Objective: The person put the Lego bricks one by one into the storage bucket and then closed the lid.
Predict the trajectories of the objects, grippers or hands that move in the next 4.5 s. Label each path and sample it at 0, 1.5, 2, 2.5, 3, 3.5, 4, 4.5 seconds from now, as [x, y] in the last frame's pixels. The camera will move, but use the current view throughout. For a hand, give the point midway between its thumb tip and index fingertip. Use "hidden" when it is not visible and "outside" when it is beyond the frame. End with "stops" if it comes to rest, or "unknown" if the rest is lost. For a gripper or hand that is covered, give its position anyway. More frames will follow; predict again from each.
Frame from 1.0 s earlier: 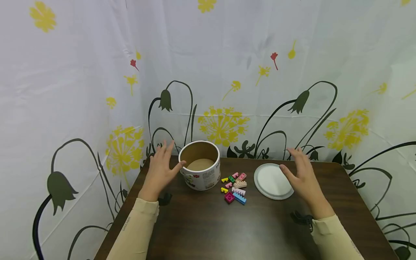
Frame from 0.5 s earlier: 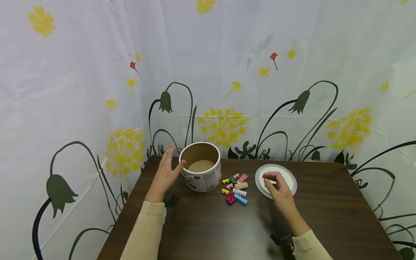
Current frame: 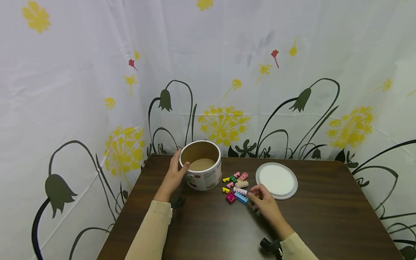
long blue Lego brick: [241, 198] [241, 197] [244, 194] [247, 189] [239, 178] [227, 154] [213, 140] [197, 151]
right hand: [240, 191] [236, 200] [239, 196] [242, 192] [236, 180] [224, 157] [209, 142] [194, 150]

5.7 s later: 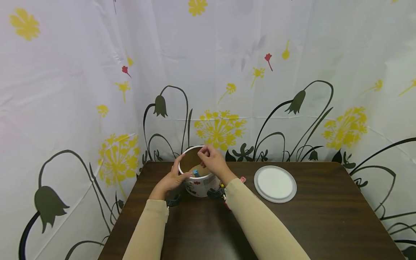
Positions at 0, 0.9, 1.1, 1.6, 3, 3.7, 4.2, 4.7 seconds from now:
right hand: [191, 153] [192, 154] [195, 153] [213, 158] [234, 187] [233, 189] stops

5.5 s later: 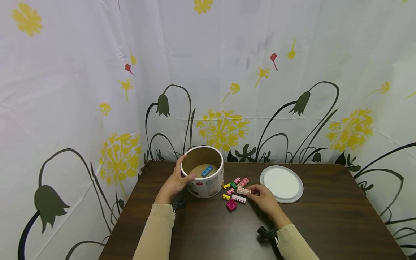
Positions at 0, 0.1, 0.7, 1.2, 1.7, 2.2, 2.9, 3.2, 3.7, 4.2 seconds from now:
long beige Lego brick: [244, 191] [244, 191] [239, 175] [214, 155] [197, 148] [202, 156] hidden hidden hidden hidden
right hand: [239, 191] [239, 191] [233, 177] [210, 156] [194, 147] [195, 148] [196, 150] [195, 150] [201, 147] [217, 158]

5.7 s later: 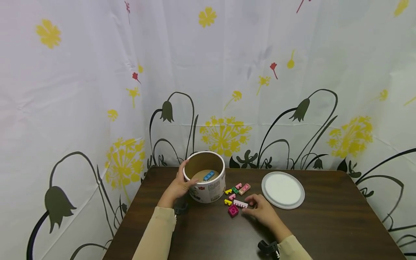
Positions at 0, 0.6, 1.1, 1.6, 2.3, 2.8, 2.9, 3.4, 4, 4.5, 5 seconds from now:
long pale pink Lego brick: [240, 204] [242, 203] [251, 196] [250, 197] [230, 168] [210, 146] [205, 149] [204, 156] [202, 179] stops
right hand: [235, 205] [238, 204] [246, 194] [243, 195] [224, 164] [205, 145] [201, 145] [197, 151] stops

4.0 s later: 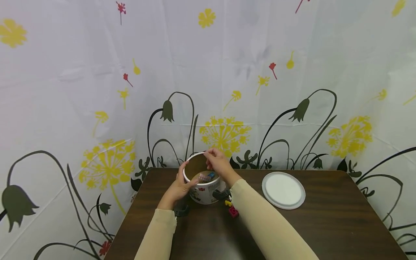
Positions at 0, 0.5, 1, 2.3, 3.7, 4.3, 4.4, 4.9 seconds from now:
square magenta Lego brick: [233, 212] [233, 212] [233, 212] [233, 212] [234, 210] [236, 207] [238, 204] [242, 203]
right hand: [197, 154] [197, 154] [198, 154] [228, 174] [223, 207] [224, 205] [225, 203] [232, 197]

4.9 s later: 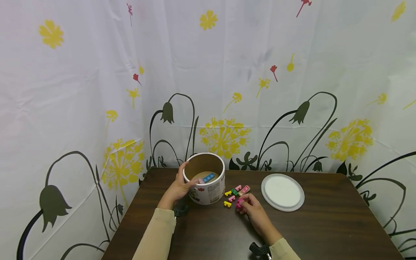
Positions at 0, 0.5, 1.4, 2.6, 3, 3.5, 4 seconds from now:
square magenta Lego brick: [240, 204] [239, 204] [217, 166] [213, 178] stops
right hand: [231, 198] [229, 198] [210, 161] [196, 155] [196, 157] [194, 160] [201, 159]

